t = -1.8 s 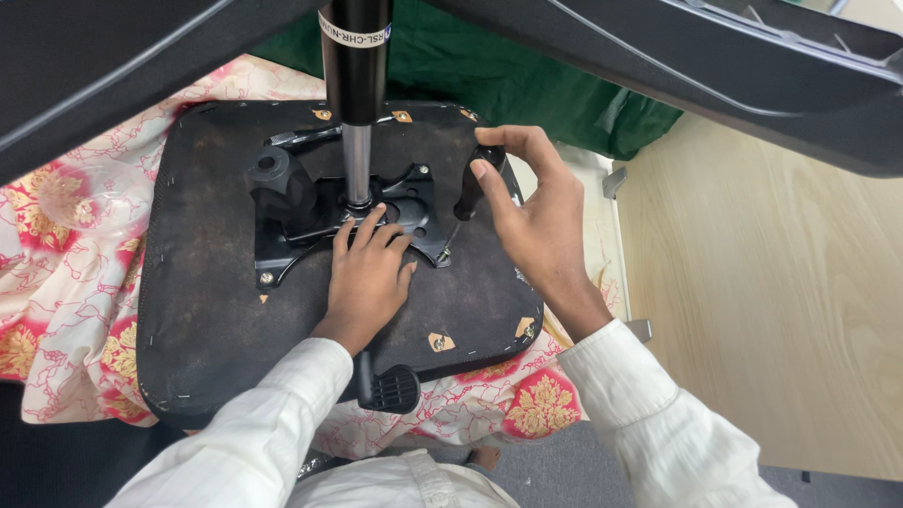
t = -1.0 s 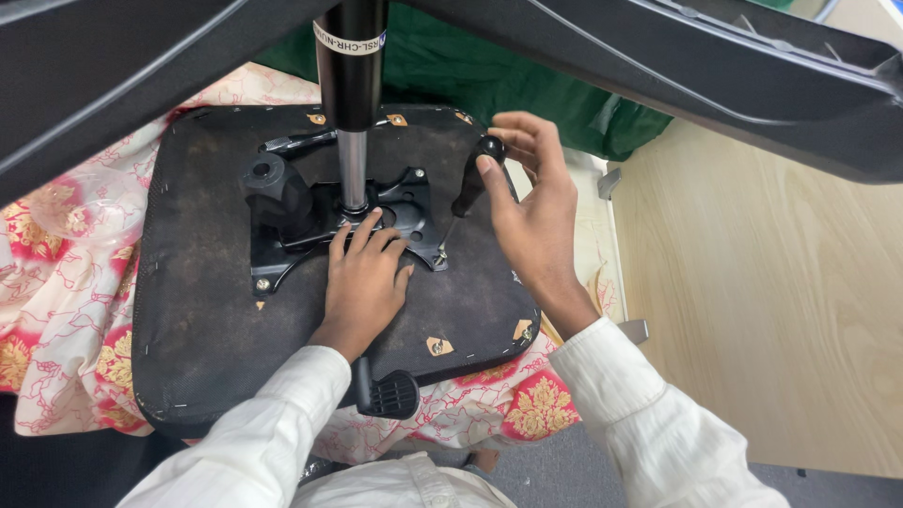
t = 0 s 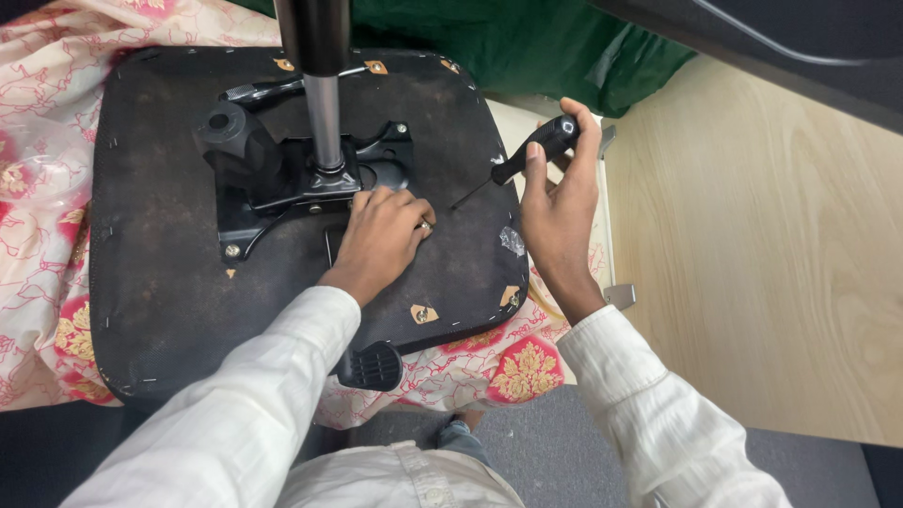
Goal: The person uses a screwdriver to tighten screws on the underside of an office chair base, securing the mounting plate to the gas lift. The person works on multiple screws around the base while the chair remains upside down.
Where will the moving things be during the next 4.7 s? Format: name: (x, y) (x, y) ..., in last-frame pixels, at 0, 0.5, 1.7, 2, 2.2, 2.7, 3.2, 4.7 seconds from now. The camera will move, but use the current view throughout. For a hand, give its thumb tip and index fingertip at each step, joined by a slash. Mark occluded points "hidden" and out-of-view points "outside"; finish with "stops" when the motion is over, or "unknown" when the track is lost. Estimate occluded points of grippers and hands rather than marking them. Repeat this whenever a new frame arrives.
black-handled screwdriver: (514, 164) (494, 153) (460, 200) (445, 191) stops
small silver screw: (425, 226) (400, 189) (423, 221) (430, 224) (430, 220) hidden hidden hidden
left hand: (428, 228)/(431, 220) (400, 189)/(405, 182) (422, 219)/(419, 212) (425, 224)/(420, 216) (427, 228)/(418, 214) (413, 212)/(402, 205) (403, 221)/(391, 211) (389, 226)/(382, 219)
right hand: (535, 149)/(567, 102) (499, 163)/(538, 147) (445, 244)/(464, 197) (439, 235)/(442, 223) (438, 212)/(441, 209) (496, 216)/(492, 215) (537, 213)/(538, 198) (529, 251)/(523, 242)

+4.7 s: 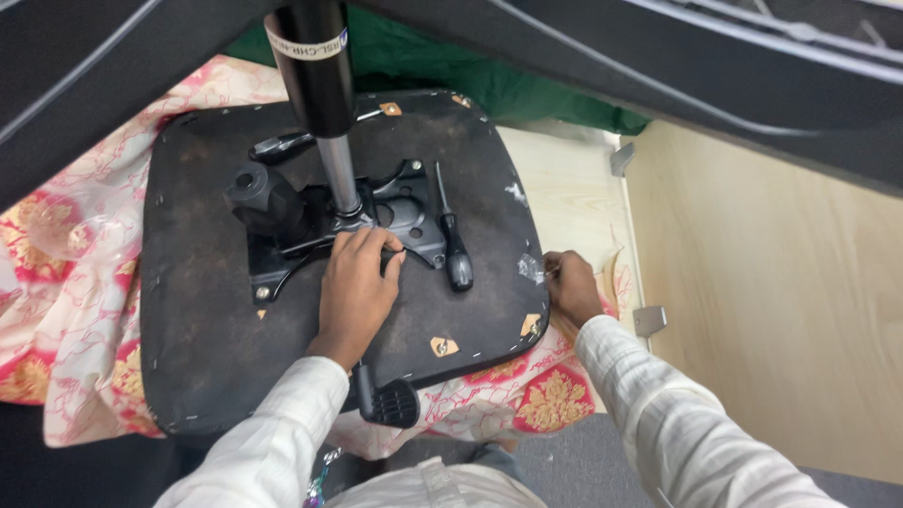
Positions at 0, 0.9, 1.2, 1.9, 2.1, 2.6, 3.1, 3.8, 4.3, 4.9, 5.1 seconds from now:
black-handled screwdriver: (450, 230) (451, 229) (484, 202) (491, 173) (485, 171) (488, 163) (486, 162) (503, 141) (455, 121) (448, 116) (445, 113)
left hand: (400, 256)/(393, 249) (398, 254)/(393, 238) (402, 262)/(397, 232) (431, 245)/(420, 201) (424, 240)/(415, 206) (422, 242)/(409, 205) (420, 241)/(409, 205) (423, 243)/(411, 219) stops
right hand: (547, 272)/(541, 263) (436, 274)/(476, 255) (494, 210)/(510, 207) (483, 148)/(501, 128) (472, 154)/(495, 128) (465, 158)/(492, 129) (476, 154)/(510, 112) (514, 118)/(550, 93) (464, 116)/(489, 69) (451, 92)/(481, 58) (451, 96)/(472, 75)

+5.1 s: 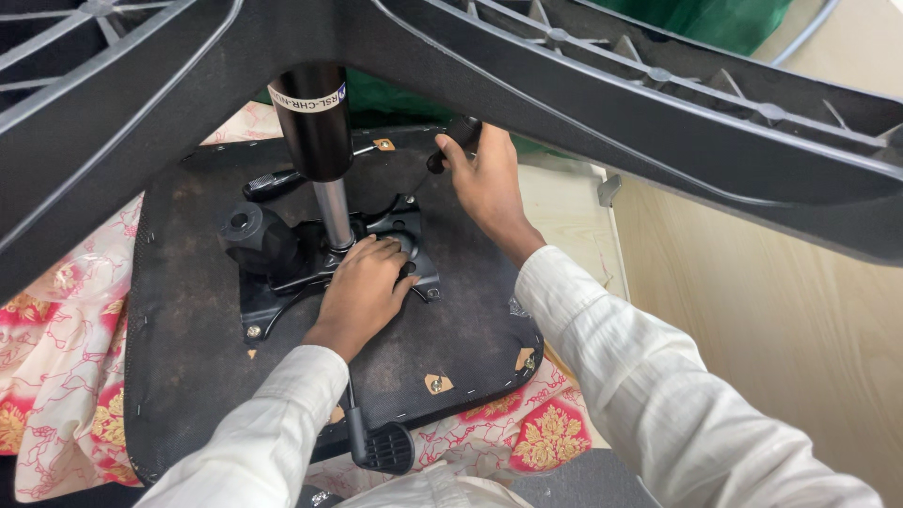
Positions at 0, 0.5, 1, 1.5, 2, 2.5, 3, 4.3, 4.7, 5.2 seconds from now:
black-handled screwdriver: (439, 159) (451, 160) (447, 157) (442, 159) (456, 150) (449, 156) (440, 161) (438, 149) (425, 148) (418, 148)
left hand: (417, 280)/(407, 254) (419, 280)/(408, 256) (419, 281)/(408, 257) (418, 279)/(407, 257) (418, 277)/(406, 259) (417, 278)/(406, 261) (416, 278)/(405, 270) (422, 211)/(413, 185) (414, 203)/(408, 193) (416, 203)/(408, 198)
right hand: (444, 140)/(464, 120) (454, 135)/(470, 121) (449, 134)/(464, 131) (447, 142)/(460, 129) (470, 131)/(492, 95) (457, 136)/(476, 102) (444, 141)/(464, 100) (430, 113)/(450, 102) (404, 114)/(431, 105) (395, 123)/(414, 76)

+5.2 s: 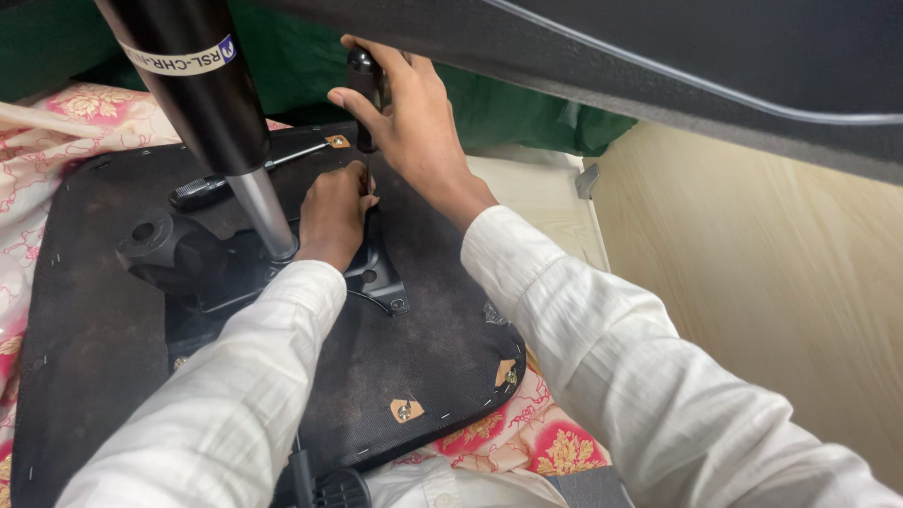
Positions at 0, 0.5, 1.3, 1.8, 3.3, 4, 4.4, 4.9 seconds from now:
black-handled screwdriver: (365, 127) (354, 127) (355, 128) (348, 110) (367, 131) (351, 106) (334, 110) (369, 145)
left hand: (376, 198)/(366, 192) (377, 198)/(367, 193) (380, 199)/(363, 194) (381, 201)/(360, 194) (379, 203)/(364, 191) (380, 202)/(360, 200) (377, 199)/(362, 198) (402, 224)/(380, 195)
right hand: (332, 97)/(351, 35) (322, 99)/(350, 48) (318, 92)/(329, 40) (321, 89)/(321, 35) (334, 81)/(358, 43) (321, 83)/(330, 43) (297, 87)/(291, 46) (345, 103)/(375, 134)

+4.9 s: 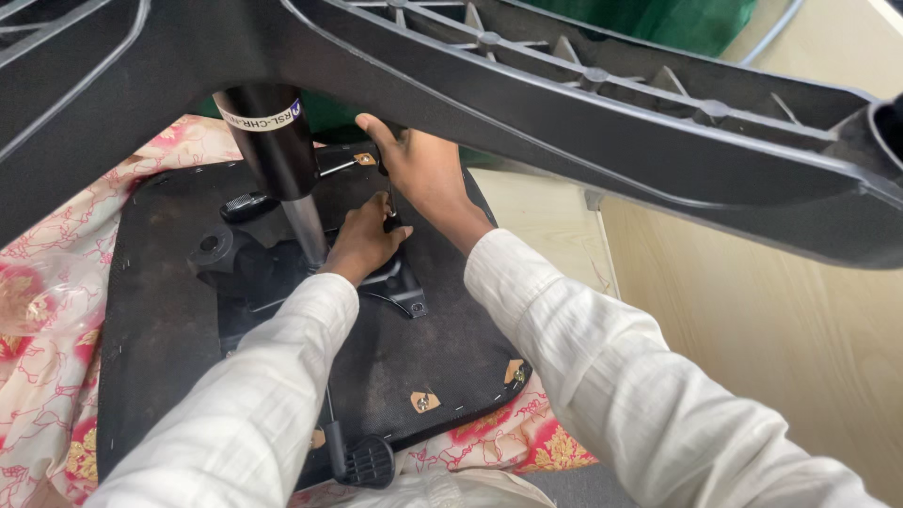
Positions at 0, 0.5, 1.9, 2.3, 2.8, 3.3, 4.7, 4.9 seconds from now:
black-handled screwdriver: (384, 164) (405, 158) (395, 164) (388, 163) (391, 162) (384, 160) (376, 162) (376, 163)
left hand: (411, 232)/(392, 206) (412, 240)/(393, 200) (391, 217)/(384, 202) (390, 214)/(386, 205) (388, 209)/(383, 202) (385, 207)/(378, 201) (386, 213)/(381, 207) (385, 215)/(378, 206)
right hand: (365, 129)/(389, 154) (394, 150)/(423, 107) (386, 131)/(400, 134) (382, 136)/(399, 129) (390, 144)/(385, 131) (376, 134)/(382, 128) (378, 138)/(382, 140) (378, 131)/(384, 135)

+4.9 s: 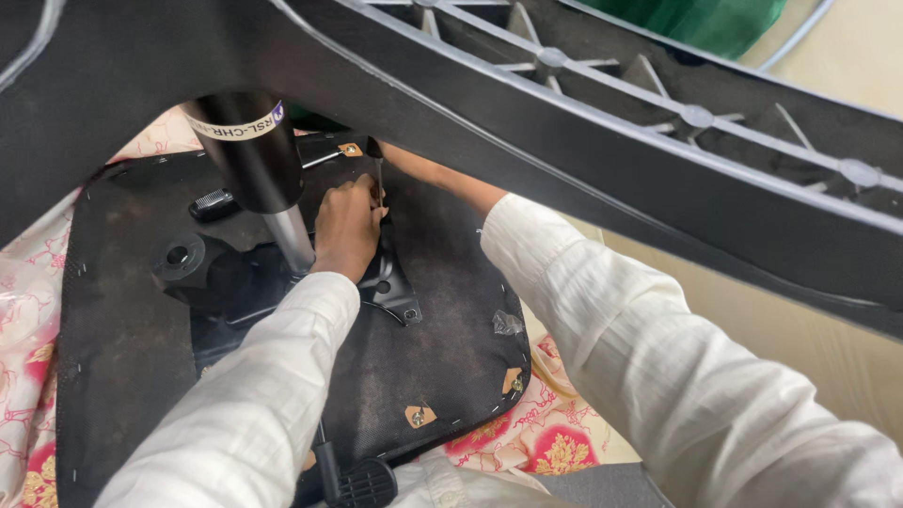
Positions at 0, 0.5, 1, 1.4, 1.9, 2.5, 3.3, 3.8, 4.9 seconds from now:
black-handled screwdriver: (375, 151) (377, 145) (397, 147) (374, 146) (371, 146) (377, 164) (381, 152) (375, 157) (370, 178)
left hand: (383, 208)/(375, 198) (387, 208)/(378, 201) (388, 211)/(378, 205) (388, 209)/(374, 209) (388, 211)/(375, 204) (391, 210)/(375, 214) (391, 211)/(374, 219) (392, 207)/(375, 199) (391, 205)/(372, 213)
right hand: (380, 116)/(386, 120) (371, 94)/(376, 97) (449, 105)/(451, 107) (415, 100)/(419, 98) (368, 85)/(373, 84) (500, 130)/(501, 127) (386, 89)/(392, 83) (392, 102)/(398, 94) (329, 111)/(335, 94)

